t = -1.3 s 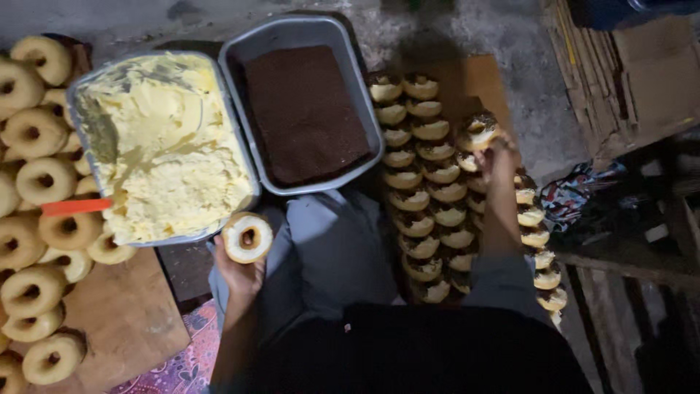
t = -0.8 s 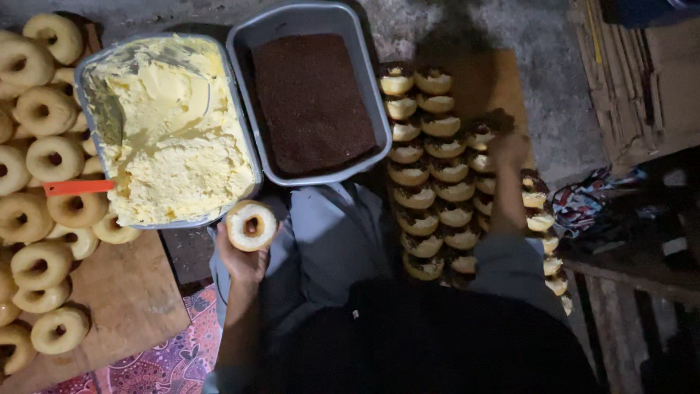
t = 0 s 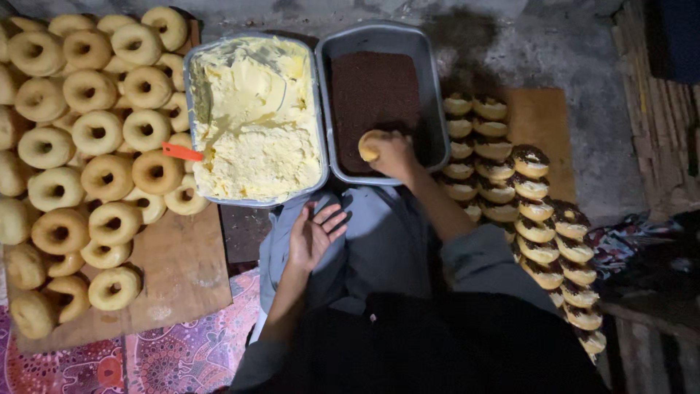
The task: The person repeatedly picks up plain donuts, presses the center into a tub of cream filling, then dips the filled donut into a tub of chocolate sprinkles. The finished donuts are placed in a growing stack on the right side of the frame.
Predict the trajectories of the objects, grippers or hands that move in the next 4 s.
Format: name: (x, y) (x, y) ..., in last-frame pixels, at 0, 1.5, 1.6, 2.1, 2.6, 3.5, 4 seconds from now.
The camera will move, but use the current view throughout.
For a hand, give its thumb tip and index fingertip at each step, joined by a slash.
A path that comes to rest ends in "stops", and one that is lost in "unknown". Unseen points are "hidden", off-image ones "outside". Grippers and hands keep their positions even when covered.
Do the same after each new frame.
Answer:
cream-topped ring donut: (374, 146) (522, 148) stops
pale ring donut: (114, 288) (114, 288) (118, 288) (106, 251) (260, 229) (255, 213) (252, 221)
pale ring donut: (114, 223) (114, 223) (114, 223) (116, 218) (288, 206) (245, 189) (246, 225)
left hand: (304, 211)/(316, 206) (88, 311)/(89, 316) (87, 298)/(85, 307) (116, 219)/(83, 250) (250, 237)/(237, 231) (214, 227)/(237, 208) (217, 219)/(242, 203)
right hand: (367, 157)/(365, 140) (515, 162)/(515, 163) (510, 168)/(511, 169) (450, 173)/(452, 164) (279, 213)/(280, 190) (260, 214)/(246, 202) (271, 234)/(252, 223)

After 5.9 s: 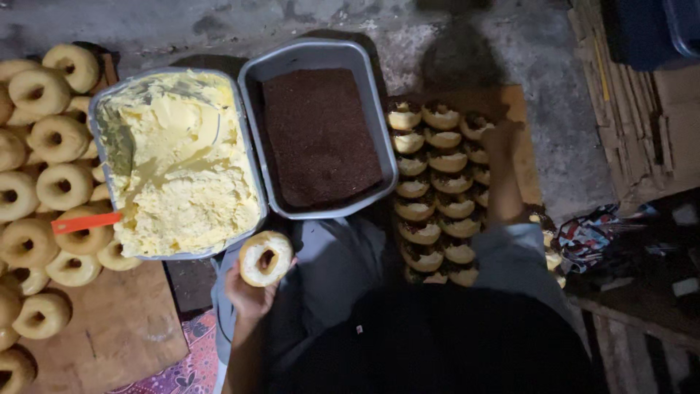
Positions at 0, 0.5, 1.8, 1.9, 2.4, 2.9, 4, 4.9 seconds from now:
pale ring donut: (266, 258) (317, 220) (473, 100) (466, 101) (463, 113) stops
pale ring donut: (40, 316) (40, 316) (40, 316) (40, 316) (40, 316) (31, 309) (194, 255) (168, 254)
golden-brown ring donut: (27, 244) (27, 244) (27, 244) (27, 244) (27, 244) (16, 280) (225, 247) (212, 240)
left hand: (233, 264)/(260, 244) (272, 245)/(289, 242) (118, 361)/(142, 350) (115, 374)/(141, 361) (60, 384)/(68, 382) outside/(14, 318) (158, 282)/(169, 275) (138, 282)/(169, 256)
right hand: (498, 113)/(506, 106) (336, 200)/(326, 195) (463, 102)/(475, 93) (466, 98)/(479, 90) (438, 164)/(441, 154) (383, 197)/(383, 188) (195, 282)/(191, 258) (183, 274)/(157, 263)

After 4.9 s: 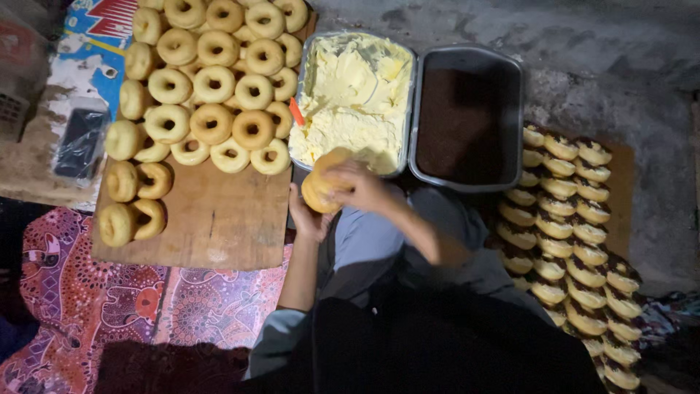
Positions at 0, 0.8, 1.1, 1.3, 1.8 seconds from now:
pale ring donut: (331, 175) (368, 190) (458, 156) (444, 163) (572, 238)
golden-brown ring donut: (317, 194) (351, 194) (374, 207) (382, 215) (375, 212)
left hand: (294, 190)/(321, 180) (336, 179)/(358, 175) (353, 191)/(373, 188) (361, 203)/(380, 199) (349, 202)/(368, 195)
right hand: (339, 194)/(329, 176) (380, 210)/(376, 185) (450, 156)/(454, 141) (442, 173)/(440, 159) (589, 244)/(585, 235)

